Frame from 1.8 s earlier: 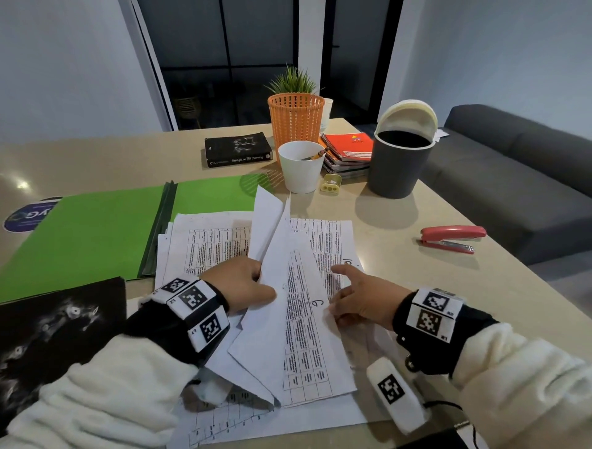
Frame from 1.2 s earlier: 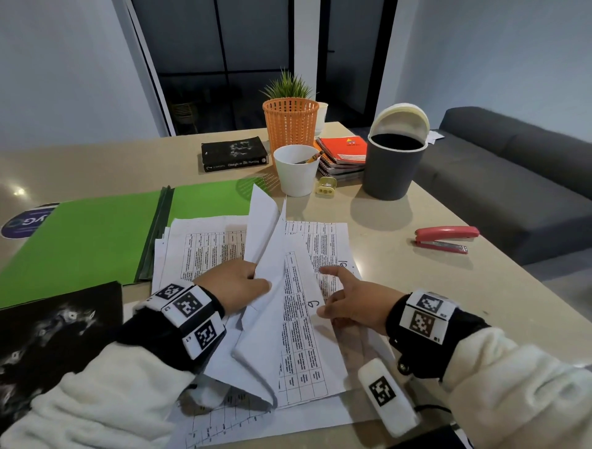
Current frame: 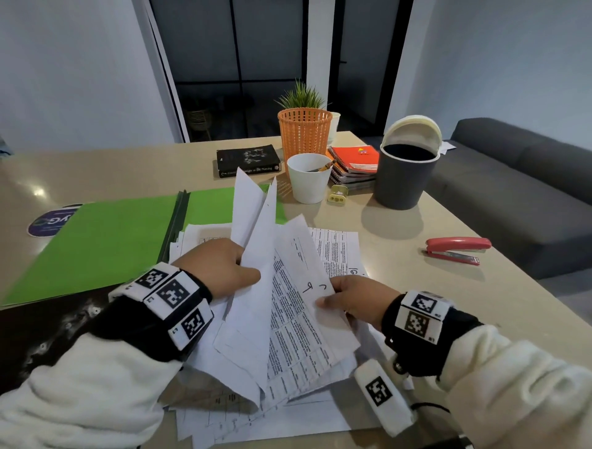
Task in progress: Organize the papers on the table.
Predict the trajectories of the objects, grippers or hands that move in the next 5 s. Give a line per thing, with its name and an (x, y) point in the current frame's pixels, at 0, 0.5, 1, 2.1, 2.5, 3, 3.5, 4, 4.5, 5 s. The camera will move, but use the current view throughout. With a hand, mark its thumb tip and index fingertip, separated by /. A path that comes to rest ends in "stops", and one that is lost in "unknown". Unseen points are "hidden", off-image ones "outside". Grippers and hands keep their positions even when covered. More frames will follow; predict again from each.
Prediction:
stack of printed papers: (254, 310) (255, 310) (269, 293) (269, 291) (267, 291) (268, 291) (266, 293) stops
printed sheet marked 9: (298, 310) (338, 269) (471, 164) (409, 267) (404, 264) (401, 255) (392, 263) (418, 240) (409, 219) (399, 225)
printed sheet marked 6: (324, 319) (363, 283) (495, 155) (441, 288) (439, 293) (427, 263) (404, 294) stops
left hand: (252, 271)/(233, 276) (258, 265)/(238, 266) (329, 267)/(316, 288) (311, 299)/(320, 264) (321, 313)/(299, 238) (289, 301)/(306, 235) (286, 296)/(309, 276) (267, 288)/(291, 255) (272, 294)/(273, 234) (286, 302)/(277, 238)
right hand: (312, 306)/(314, 311) (378, 243)/(374, 244) (542, 168)/(533, 170) (474, 237)/(459, 248) (457, 242)/(448, 250) (458, 253)/(484, 223) (437, 287)/(443, 281) (478, 240)/(475, 245) (474, 235)/(469, 240) (463, 240)/(457, 246)

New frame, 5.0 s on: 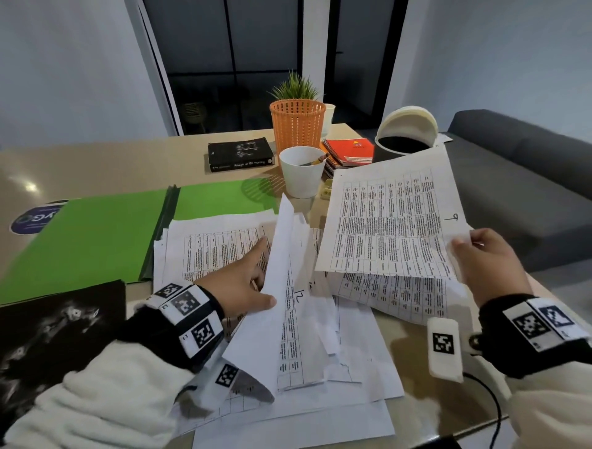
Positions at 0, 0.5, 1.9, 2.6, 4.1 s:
stack of printed papers: (257, 294) (256, 293) (252, 291) (247, 304) (252, 290)
printed sheet marked 9: (393, 220) (384, 224) (393, 223) (325, 275) (313, 301)
printed sheet marked 6: (396, 292) (396, 292) (396, 292) (396, 292) (398, 261)
left hand: (276, 301)/(268, 234) (293, 304)/(281, 232) (304, 301)/(293, 297) (247, 256)/(259, 254) (312, 315)/(307, 267)
right hand: (458, 236)/(452, 241) (451, 240)/(446, 242) (458, 242)/(452, 241) (386, 264)/(387, 268) (439, 275)/(438, 274)

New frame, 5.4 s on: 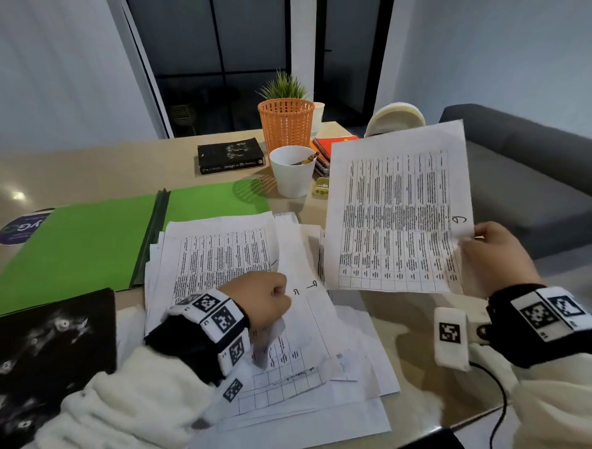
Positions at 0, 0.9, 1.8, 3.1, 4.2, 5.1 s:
stack of printed papers: (245, 292) (246, 293) (246, 294) (225, 308) (250, 293) (248, 294)
printed sheet marked 6: (400, 213) (401, 207) (390, 216) (279, 299) (308, 321) hidden
left hand: (288, 294)/(275, 302) (326, 326)/(291, 312) (319, 324)/(290, 326) (243, 265)/(220, 263) (306, 311)/(290, 318) (323, 312)/(296, 320)
right hand: (470, 239)/(460, 237) (469, 237)/(461, 232) (456, 248)/(445, 239) (325, 275)/(315, 277) (345, 304)/(344, 299) (329, 307)/(318, 269)

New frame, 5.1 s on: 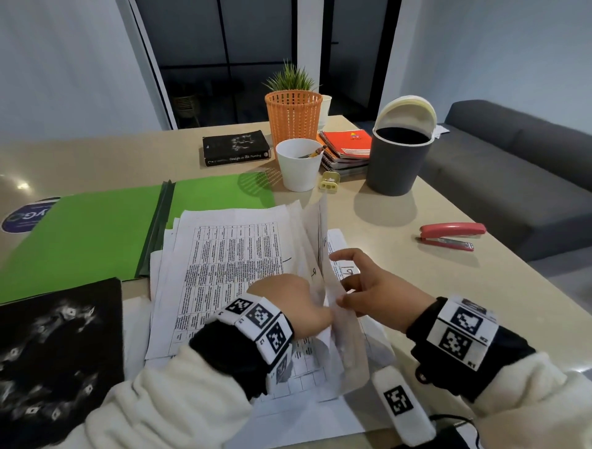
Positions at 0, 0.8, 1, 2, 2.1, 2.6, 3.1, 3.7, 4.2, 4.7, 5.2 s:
left hand: (330, 306)/(302, 314) (334, 286)/(300, 297) (332, 280)/(299, 288) (310, 276)/(295, 293) (310, 280)/(296, 293) (296, 294)/(295, 286) (288, 299)/(305, 297) (255, 300)/(278, 302) (268, 292)/(288, 261) (281, 289)/(298, 260) (277, 290)/(307, 274)
right hand: (336, 302)/(326, 263) (329, 316)/(318, 305) (323, 301)/(313, 297) (337, 329)/(325, 313) (339, 333)/(322, 316) (342, 332)/(312, 318) (334, 326)/(319, 315) (328, 327)/(311, 317) (324, 321)/(318, 316) (316, 315)/(311, 315) (313, 314)/(297, 306)

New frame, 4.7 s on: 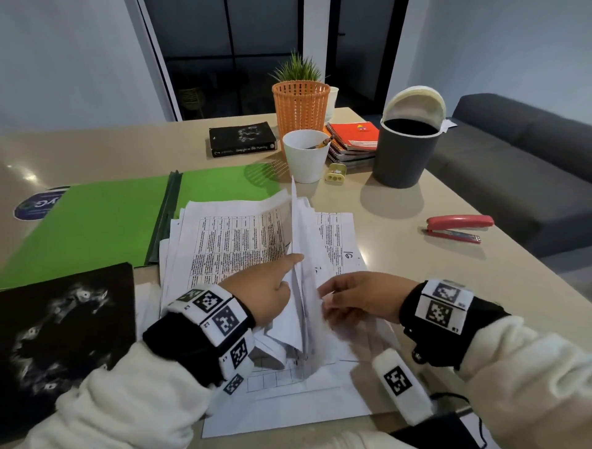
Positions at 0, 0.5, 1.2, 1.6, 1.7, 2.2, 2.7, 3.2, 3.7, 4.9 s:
left hand: (288, 276)/(305, 249) (285, 277)/(314, 262) (306, 282)/(291, 295) (283, 282)/(298, 300) (280, 281)/(293, 301) (277, 281)/(284, 299) (302, 307)/(294, 285) (286, 292)/(297, 289) (285, 292)/(306, 281) (282, 291)/(274, 290)
right hand: (322, 303)/(318, 302) (319, 302)/(304, 293) (340, 309)/(328, 310) (326, 311)/(320, 298) (326, 310)/(322, 296) (323, 315)/(309, 296) (320, 315)/(296, 298) (325, 312)/(313, 298) (321, 320)/(294, 303) (339, 314)/(315, 295)

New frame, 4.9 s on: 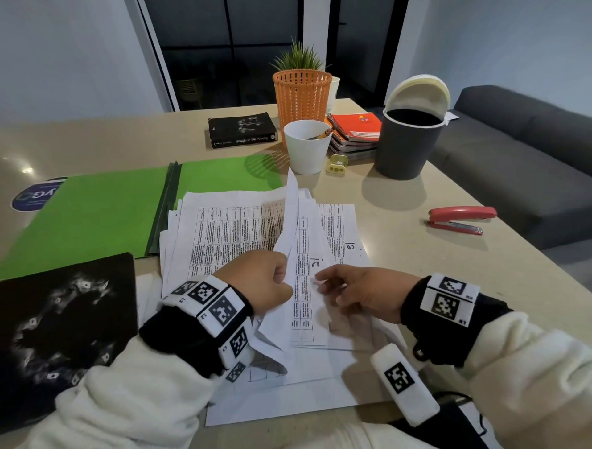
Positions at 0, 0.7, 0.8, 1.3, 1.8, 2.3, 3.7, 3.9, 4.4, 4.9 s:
printed sheet marked 4: hidden hidden hidden (317, 279) (314, 279) hidden (355, 194) (413, 180) (395, 196) (394, 203)
left hand: (284, 282)/(276, 281) (285, 280)/(276, 280) (283, 279)/(274, 279) (289, 277)/(303, 282) (302, 281)/(297, 288) (294, 270)/(266, 282) (282, 254)/(263, 275) (299, 265)/(297, 279) (296, 259)/(311, 261) (303, 260)/(317, 246)
right hand: (341, 305)/(317, 286) (334, 290)/(325, 278) (331, 293)/(319, 278) (334, 306)/(304, 294) (339, 286)/(326, 273) (325, 303)/(291, 290) (422, 193)/(410, 198) (490, 189)/(478, 189) (464, 221)/(456, 214) (463, 226)/(449, 219)

